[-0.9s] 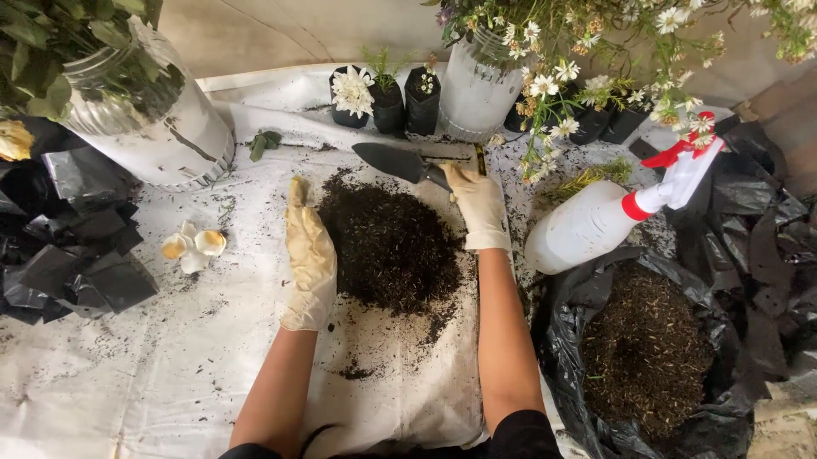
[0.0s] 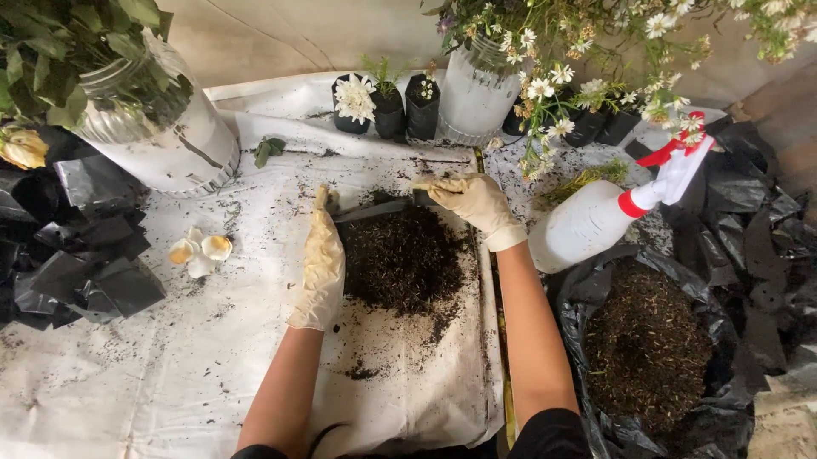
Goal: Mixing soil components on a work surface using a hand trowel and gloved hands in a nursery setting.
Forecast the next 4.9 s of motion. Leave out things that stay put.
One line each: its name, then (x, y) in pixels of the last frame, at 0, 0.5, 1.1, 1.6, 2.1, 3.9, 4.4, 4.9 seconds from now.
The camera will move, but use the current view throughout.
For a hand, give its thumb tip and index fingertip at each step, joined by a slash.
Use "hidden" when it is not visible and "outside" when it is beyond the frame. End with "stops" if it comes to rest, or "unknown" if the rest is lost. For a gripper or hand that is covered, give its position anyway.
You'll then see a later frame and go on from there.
black hand trowel: (393, 207) (415, 232) (427, 241) (437, 234) (434, 235) (403, 284) (426, 240) (445, 229)
left hand: (315, 231)/(321, 196) (327, 219)/(355, 197) (335, 235)/(335, 205) (316, 212)/(334, 181) (317, 219)/(338, 190) (330, 221)/(333, 189) (347, 216)/(357, 195) (354, 218)/(361, 194)
right hand: (431, 197)/(453, 198) (447, 250)/(439, 220) (450, 265)/(442, 242) (455, 260)/(456, 246) (449, 268)/(459, 255) (427, 300)/(429, 280) (439, 266)/(451, 258) (453, 255)/(471, 244)

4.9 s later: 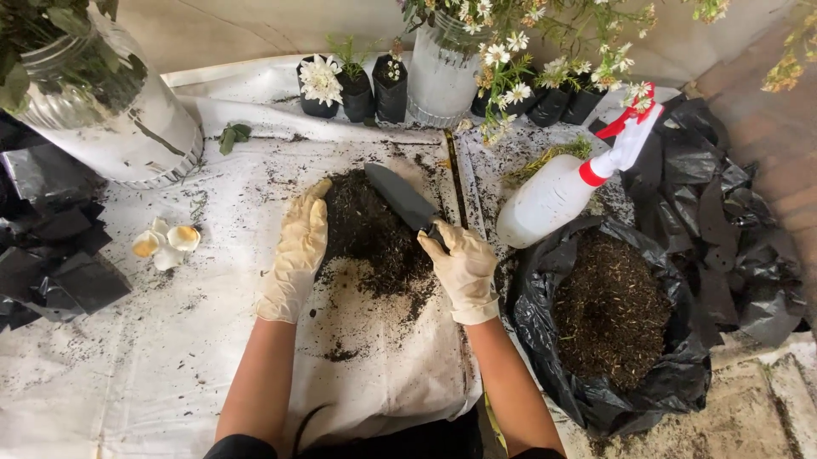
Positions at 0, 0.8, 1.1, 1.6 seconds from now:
black hand trowel: (415, 212) (453, 209) stops
left hand: (320, 202)/(327, 178) (339, 205)/(340, 187) (330, 202)/(335, 190) (331, 195)/(330, 190)
right hand: (422, 236)/(439, 224) (501, 319)/(494, 284) (655, 284)/(639, 275) (670, 233)/(689, 262)

